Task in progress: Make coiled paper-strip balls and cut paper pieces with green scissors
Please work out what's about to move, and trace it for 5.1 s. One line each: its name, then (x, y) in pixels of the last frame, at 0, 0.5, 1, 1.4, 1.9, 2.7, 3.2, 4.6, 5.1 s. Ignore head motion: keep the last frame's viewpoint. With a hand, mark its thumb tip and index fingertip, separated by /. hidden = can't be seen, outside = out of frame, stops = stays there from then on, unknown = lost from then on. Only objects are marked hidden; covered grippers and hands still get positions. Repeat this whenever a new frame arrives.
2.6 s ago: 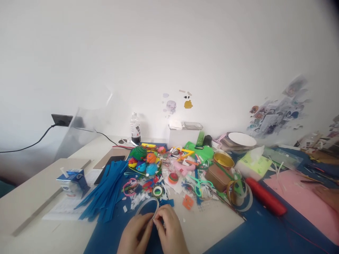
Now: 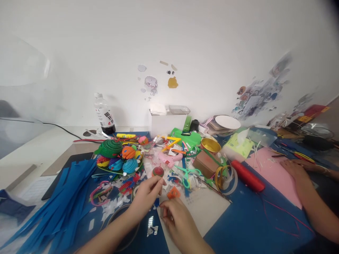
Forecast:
left hand: (164, 180)/(164, 188) (170, 189)/(166, 200) (169, 186)/(167, 197) (168, 189)/(168, 196) (168, 188)/(166, 198) (164, 188)/(169, 190) (167, 193)/(172, 192) (169, 192)/(172, 196) (169, 190)/(172, 195)
right hand: (170, 217)/(161, 211) (174, 195)/(169, 193) (174, 187)/(172, 193) (174, 187)/(171, 192) (171, 187)/(169, 188) (173, 187)/(166, 185) (175, 191)/(168, 188) (175, 192)/(168, 193) (177, 189)/(172, 190)

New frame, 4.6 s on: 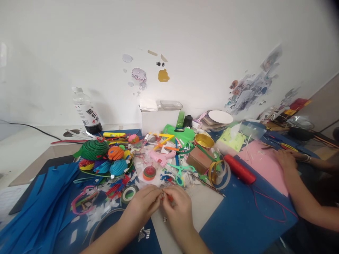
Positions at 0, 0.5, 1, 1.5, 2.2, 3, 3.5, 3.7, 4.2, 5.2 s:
small googly eye: (162, 190) (163, 189) (163, 190) (160, 188) (163, 195) (164, 197) (164, 194) (164, 195) (167, 191) hidden
left hand: (161, 194)/(164, 198) (161, 191)/(164, 196) (162, 191)/(163, 197) (159, 191)/(161, 197) (165, 197)/(161, 205) (165, 197)/(164, 204) (165, 193)/(163, 199) (167, 195)/(162, 201) (152, 179)/(150, 171) (152, 177)/(154, 164)
right hand: (167, 193)/(160, 195) (170, 190)/(165, 191) (172, 184)/(168, 190) (168, 196)/(160, 188) (165, 194)/(162, 195) (169, 197)/(166, 202) (167, 194)/(167, 200) (166, 195)/(166, 201) (168, 188)/(170, 195) (159, 178)/(159, 182)

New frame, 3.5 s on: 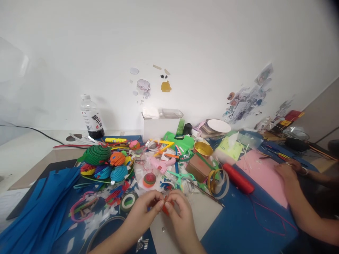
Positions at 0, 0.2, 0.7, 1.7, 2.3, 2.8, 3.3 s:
small googly eye: (164, 201) (164, 201) (167, 198) hidden hidden (154, 185) hidden
left hand: (166, 200)/(163, 206) (167, 201)/(162, 208) (153, 185)/(151, 177) (153, 183)/(155, 170) (152, 185)/(153, 174) (151, 183)/(152, 173) (151, 182)/(151, 170)
right hand: (168, 201)/(167, 207) (167, 202)/(167, 208) (169, 195)/(170, 202) (160, 184)/(160, 189) (158, 186)/(162, 174) (159, 185)/(162, 174) (171, 190)/(169, 180)

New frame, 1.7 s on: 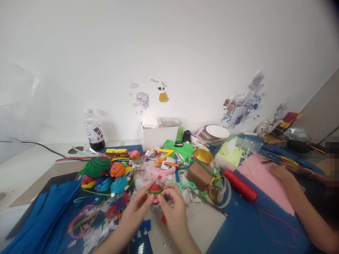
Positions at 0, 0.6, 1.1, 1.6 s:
right hand: (160, 195)/(160, 199) (158, 196)/(162, 184) (159, 195)/(162, 184) (171, 200)/(169, 190)

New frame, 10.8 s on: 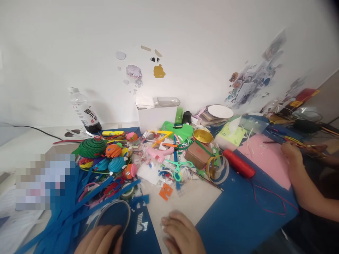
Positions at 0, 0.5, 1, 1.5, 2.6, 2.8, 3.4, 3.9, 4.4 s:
small googly eye: hidden hidden (165, 227) (164, 225) (166, 223) (165, 218) (166, 220) (167, 221) (169, 225)

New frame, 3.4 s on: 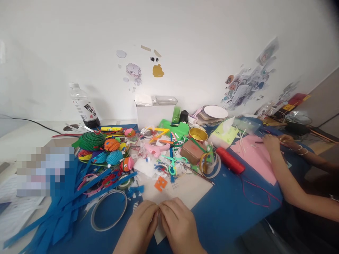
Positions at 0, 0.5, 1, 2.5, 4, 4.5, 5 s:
small googly eye: (159, 207) (160, 208) (162, 211) (162, 214) hidden hidden hidden
right hand: (163, 209)/(156, 209) (165, 207)/(157, 213) (174, 198)/(169, 204) (169, 211)/(166, 217) unknown

